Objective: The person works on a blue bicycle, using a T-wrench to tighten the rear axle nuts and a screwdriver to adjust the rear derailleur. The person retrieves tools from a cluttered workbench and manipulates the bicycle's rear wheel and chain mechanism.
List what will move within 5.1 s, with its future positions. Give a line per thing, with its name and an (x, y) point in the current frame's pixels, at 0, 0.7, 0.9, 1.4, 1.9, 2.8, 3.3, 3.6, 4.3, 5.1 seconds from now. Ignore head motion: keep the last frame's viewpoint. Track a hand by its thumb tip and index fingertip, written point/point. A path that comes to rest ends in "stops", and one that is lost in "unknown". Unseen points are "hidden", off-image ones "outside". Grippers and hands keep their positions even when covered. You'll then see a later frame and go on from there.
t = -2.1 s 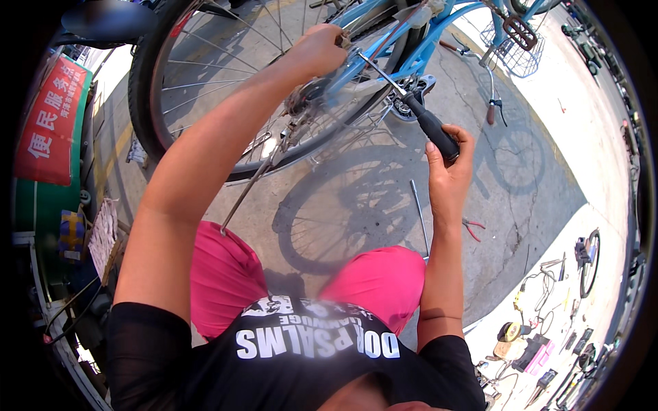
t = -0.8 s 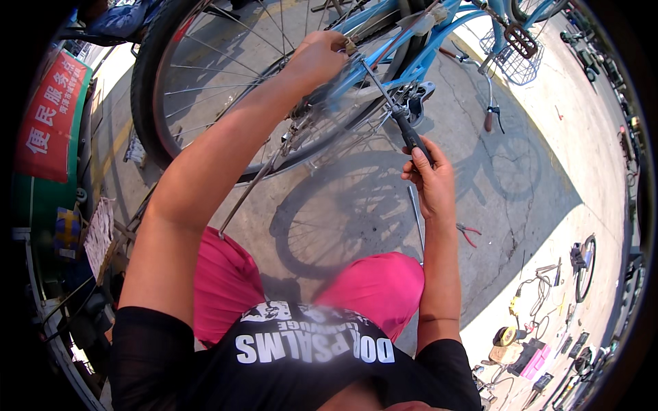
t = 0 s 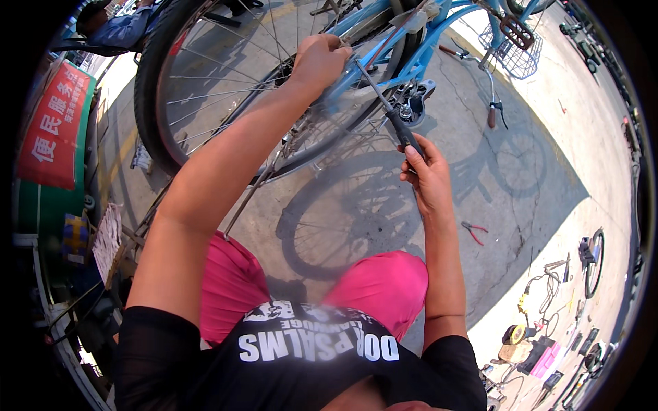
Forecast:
black-handled screwdriver: (396, 119) (390, 118) (389, 117) (412, 117) (382, 68) (346, 196) (348, 198) (351, 202) (348, 206) (406, 187)
small silver wrench: (347, 49) (338, 36) (330, 17) (344, 142) (344, 198) (310, 220) hidden hidden hidden hidden
left hand: (349, 50)/(339, 46) (343, 42)/(335, 33) (346, 16)/(338, 18) (354, 127)/(359, 125) (350, 172)/(355, 171) (318, 201)/(319, 200) (314, 206)/(311, 203) (313, 204)/(315, 202) (312, 204)/(309, 199) (373, 215)/(377, 205)
right hand: (409, 148)/(408, 136) (403, 148)/(404, 137) (403, 147)/(402, 137) (426, 143)/(412, 139) (368, 59)/(378, 61) (338, 210)/(341, 209) (338, 207)/(339, 204) (341, 211)/(342, 209) (345, 218)/(351, 215) (407, 197)/(409, 191)

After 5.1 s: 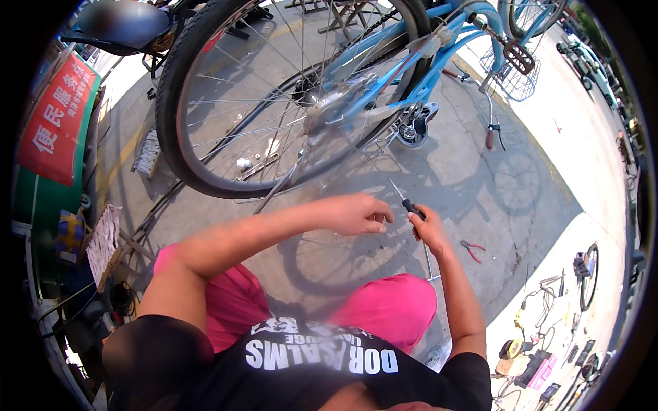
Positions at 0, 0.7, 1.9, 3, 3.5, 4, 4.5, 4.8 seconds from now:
black-handled screwdriver: (408, 204) (405, 153) (329, 147) hidden hidden (231, 65) (144, 28) (295, 5)
left hand: (379, 231)/(383, 222) (175, 112)/(136, 83) (293, 200)/(293, 166) (211, 92)/(217, 88) (244, 89)/(246, 81) (214, 72)/(223, 74) (129, 29)/(163, 16) (254, 0)/(292, 22)
right hand: (410, 214)/(411, 209) (398, 131)/(398, 139) (306, 151)/(291, 158) (404, 152)/(399, 148) (400, 212)/(401, 207) (427, 189)/(428, 186) (471, 116)/(467, 113) (524, 92)/(526, 89)

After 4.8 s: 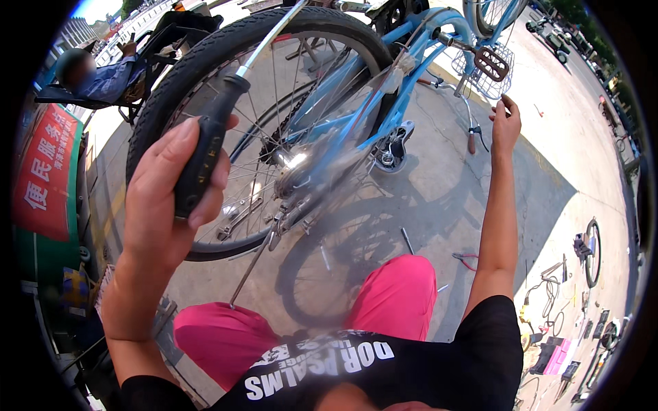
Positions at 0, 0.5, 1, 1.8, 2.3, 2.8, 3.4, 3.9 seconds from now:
black-handled screwdriver: (226, 101) (391, 52) (386, 29) (376, 24) (370, 16) (374, 28) (421, 97) (405, 85)
brown bicycle pedal and crank: (490, 64) (487, 63) (482, 65) (485, 63) (490, 53) (492, 48) (492, 49) hidden
left hand: (181, 114)/(229, 117) (378, 48)/(392, 62) (372, 24)/(390, 37) (363, 14)/(378, 30) (359, 4)/(360, 18) (368, 19)/(373, 37) (415, 99)/(421, 113) (401, 82)/(408, 96)
right hand: (498, 101)/(500, 96) (486, 64)/(503, 67) (484, 59)/(484, 64) (489, 58)/(487, 62) (493, 47)/(492, 50) (496, 42)/(494, 46) stops

